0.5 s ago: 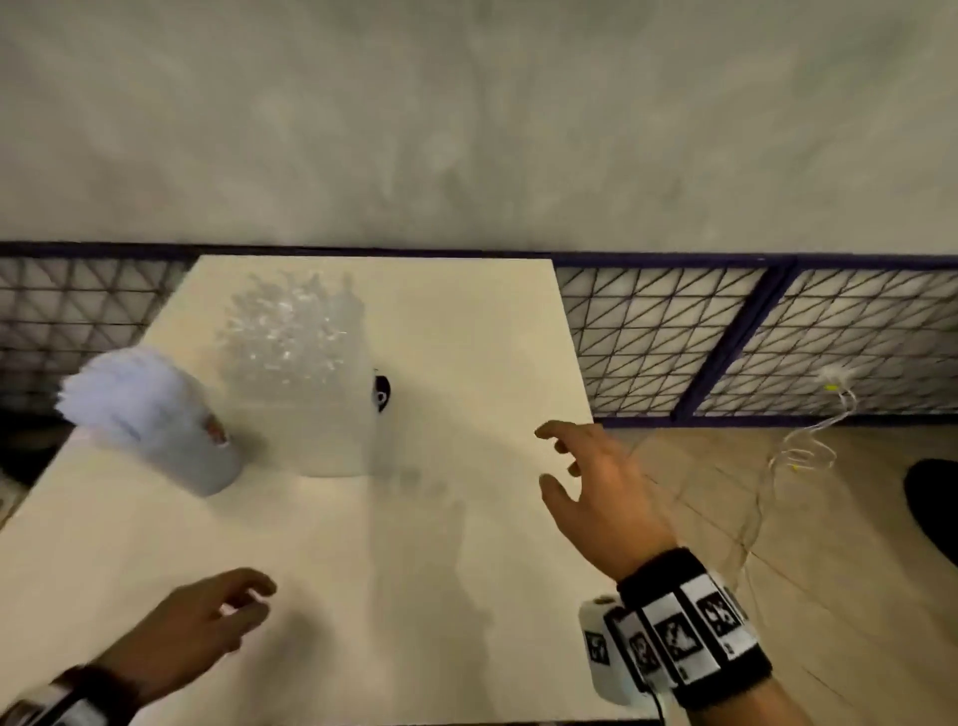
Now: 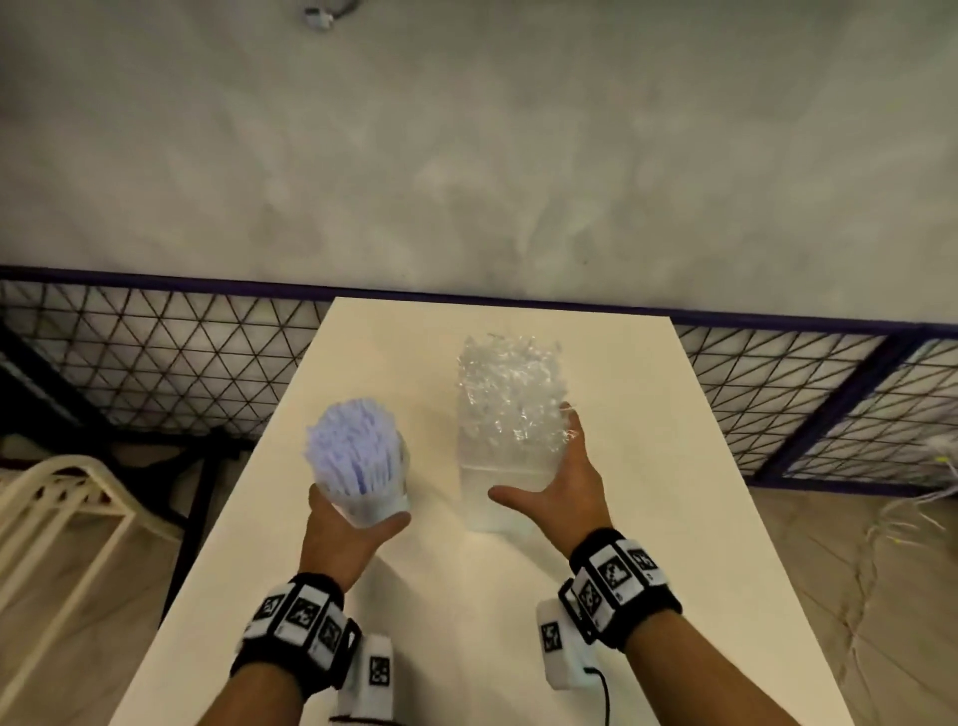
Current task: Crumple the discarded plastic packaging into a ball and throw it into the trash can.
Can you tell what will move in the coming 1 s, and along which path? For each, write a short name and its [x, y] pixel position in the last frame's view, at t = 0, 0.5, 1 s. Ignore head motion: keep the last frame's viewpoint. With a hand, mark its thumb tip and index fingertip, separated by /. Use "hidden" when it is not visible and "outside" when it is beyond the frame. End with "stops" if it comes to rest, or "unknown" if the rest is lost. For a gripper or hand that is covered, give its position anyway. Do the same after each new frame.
cup of pale blue paper-wrapped straws: [359, 461] [417, 405] [476, 326]
translucent container of clear wrapped straws: [512, 431] [551, 392] [570, 325]
left hand: [405, 521]/[338, 486] [441, 444]/[399, 407] [493, 350]/[462, 323]
right hand: [492, 493]/[564, 401] [540, 426]/[587, 366] [568, 341]/[602, 302]

